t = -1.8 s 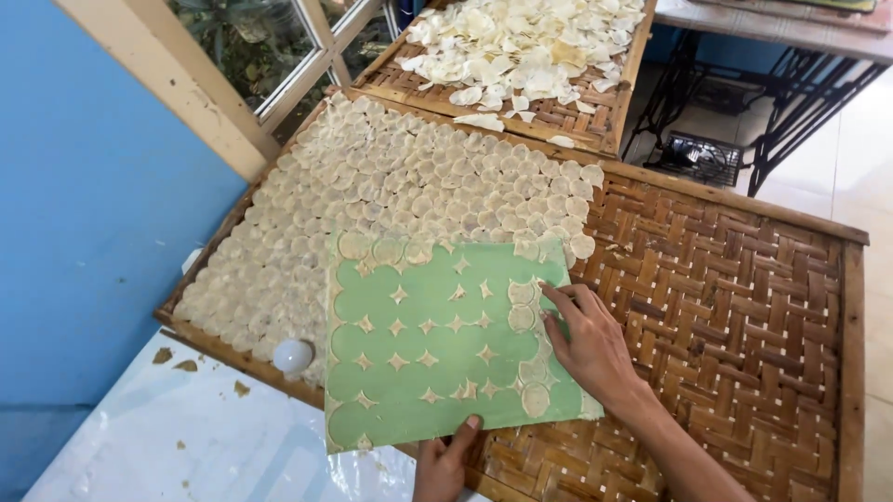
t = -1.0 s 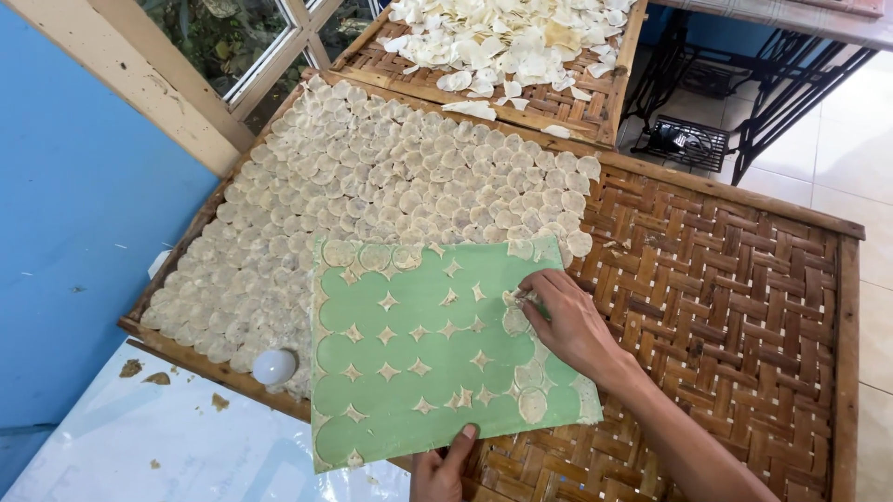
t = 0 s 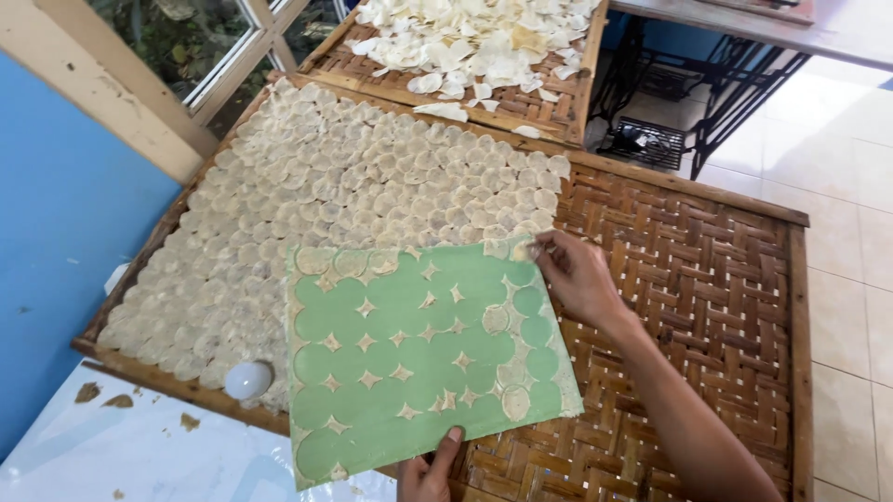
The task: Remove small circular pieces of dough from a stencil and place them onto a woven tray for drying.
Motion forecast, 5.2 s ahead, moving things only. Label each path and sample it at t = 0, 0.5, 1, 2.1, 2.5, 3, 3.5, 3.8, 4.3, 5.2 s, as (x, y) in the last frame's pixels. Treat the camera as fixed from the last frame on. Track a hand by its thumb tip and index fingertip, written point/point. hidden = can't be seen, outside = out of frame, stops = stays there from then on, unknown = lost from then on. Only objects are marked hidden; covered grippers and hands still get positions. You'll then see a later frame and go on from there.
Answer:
round dough piece: (522, 252) (586, 171) (582, 166) (578, 174) stops
round dough piece: (495, 319) (495, 319) (495, 319) (496, 323) (512, 305) (574, 192) (576, 182) (575, 184) (568, 189) (568, 189)
left hand: (455, 438)/(446, 417) (458, 438)/(435, 407) (457, 440)/(438, 410) (461, 439)/(462, 428) (460, 438)/(460, 425) (462, 436)/(459, 416) stops
right hand: (535, 255)/(532, 245) (589, 174)/(593, 165) (584, 168)/(590, 161) (509, 328)/(508, 313) (527, 302)/(524, 298) (576, 194)/(581, 185) (577, 182)/(585, 172) (585, 182)/(581, 173) (538, 219)/(532, 207) (508, 254)/(490, 245)

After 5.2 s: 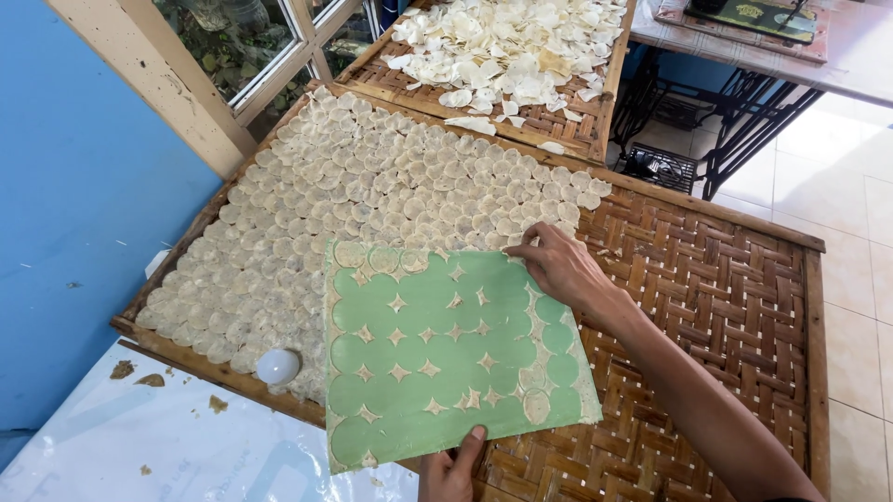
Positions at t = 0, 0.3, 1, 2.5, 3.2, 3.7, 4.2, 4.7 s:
round dough piece: (516, 255) (523, 252) (567, 230) (587, 212) (585, 212) (576, 221) stops
small dough scrap: hidden hidden hidden hidden hidden (431, 257) (416, 268) (412, 264)
right hand: (527, 260)/(510, 251) (529, 257)/(522, 249) (569, 236)/(570, 230) (596, 203)/(594, 196) (600, 197)/(590, 185) (447, 273)/(439, 255) (422, 280)/(422, 266) (422, 269)/(419, 260)

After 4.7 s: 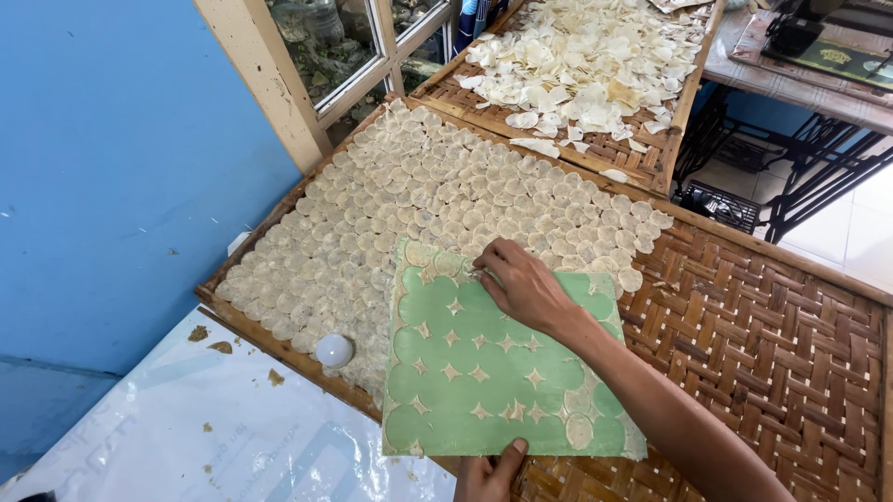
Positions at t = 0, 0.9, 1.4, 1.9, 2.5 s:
small dough scrap: (474, 271) (523, 305) (512, 314) stops
right hand: (483, 276)/(481, 268) (530, 308)/(531, 288) (520, 325)/(521, 314) (539, 326)/(522, 301) (483, 284)/(485, 263)

